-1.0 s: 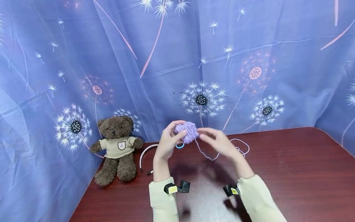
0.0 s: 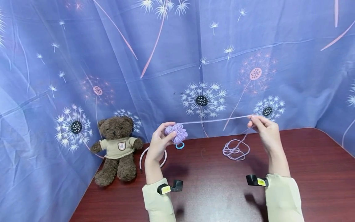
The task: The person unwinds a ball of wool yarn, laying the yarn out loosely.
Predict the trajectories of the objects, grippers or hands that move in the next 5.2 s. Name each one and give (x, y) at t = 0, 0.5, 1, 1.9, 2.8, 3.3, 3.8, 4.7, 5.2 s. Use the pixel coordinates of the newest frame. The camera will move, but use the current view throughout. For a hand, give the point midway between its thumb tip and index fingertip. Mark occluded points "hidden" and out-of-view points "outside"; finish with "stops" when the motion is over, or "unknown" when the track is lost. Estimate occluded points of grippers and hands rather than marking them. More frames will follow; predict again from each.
purple ball of yarn: (177, 133) (176, 134) (172, 133) (185, 132) (184, 137) (177, 132) (177, 134) (170, 136) (182, 134)
left hand: (177, 129) (177, 129) (172, 129) (185, 128) (186, 131) (176, 127) (176, 129) (170, 129) (183, 129)
right hand: (251, 117) (266, 114) (262, 119) (193, 144) (221, 123) (228, 121) (247, 121) (265, 120) (248, 119)

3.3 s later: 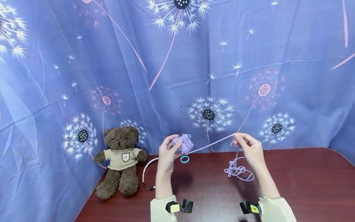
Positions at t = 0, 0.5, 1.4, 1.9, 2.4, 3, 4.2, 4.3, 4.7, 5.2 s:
purple ball of yarn: (183, 144) (183, 146) (176, 148) (188, 147) (196, 146) (182, 144) (184, 146) (187, 146) (190, 145) (183, 143)
left hand: (182, 139) (182, 141) (176, 141) (189, 141) (195, 142) (182, 140) (184, 141) (187, 142) (190, 140) (184, 140)
right hand: (236, 135) (255, 136) (275, 135) (256, 134) (209, 146) (235, 136) (257, 134) (250, 135) (204, 150) (215, 146)

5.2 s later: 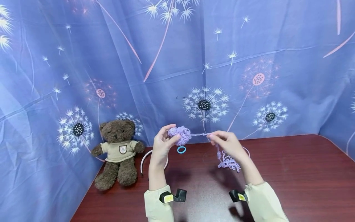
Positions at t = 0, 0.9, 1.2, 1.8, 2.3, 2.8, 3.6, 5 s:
right hand: (211, 137) (263, 123) (272, 124) (263, 125) (245, 125) (198, 143) (206, 137) (280, 122)

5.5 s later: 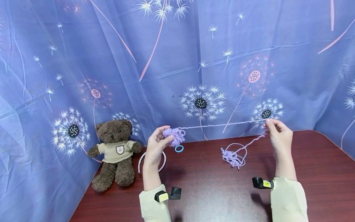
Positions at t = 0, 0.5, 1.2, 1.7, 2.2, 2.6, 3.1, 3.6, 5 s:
purple ball of yarn: (174, 136) (193, 139) (194, 139) (191, 138) (181, 138) (178, 136) (180, 137) (189, 139) (192, 142)
left hand: (174, 132) (193, 134) (195, 134) (191, 133) (182, 133) (178, 132) (179, 132) (189, 134) (193, 136)
right hand: (269, 120) (245, 122) (203, 135) (227, 124) (255, 118) (263, 117) (252, 119) (210, 130) (204, 138)

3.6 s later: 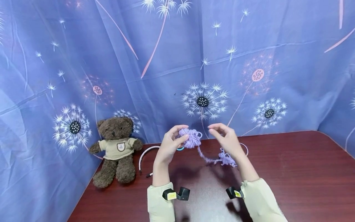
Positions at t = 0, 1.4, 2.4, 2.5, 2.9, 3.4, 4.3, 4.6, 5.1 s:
purple ball of yarn: (190, 138) (193, 141) (183, 136) (183, 135) (180, 136) (178, 136) (188, 137) stops
left hand: (190, 133) (194, 135) (182, 130) (182, 130) (180, 131) (178, 131) (188, 131) stops
right hand: (212, 129) (206, 137) (241, 122) (245, 121) (260, 118) (271, 118) (199, 143) stops

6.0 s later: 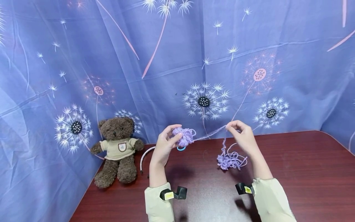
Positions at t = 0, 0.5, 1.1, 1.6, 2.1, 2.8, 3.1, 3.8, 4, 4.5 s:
purple ball of yarn: (184, 136) (179, 135) (172, 135) (169, 135) (173, 135) (181, 135) (185, 136) (187, 137) (186, 138) (183, 137)
left hand: (184, 131) (178, 130) (172, 129) (168, 129) (171, 129) (181, 130) (185, 131) (187, 132) (186, 132) (183, 131)
right hand: (228, 127) (249, 123) (267, 122) (279, 123) (266, 123) (242, 124) (221, 129) (201, 138) (208, 131) (227, 124)

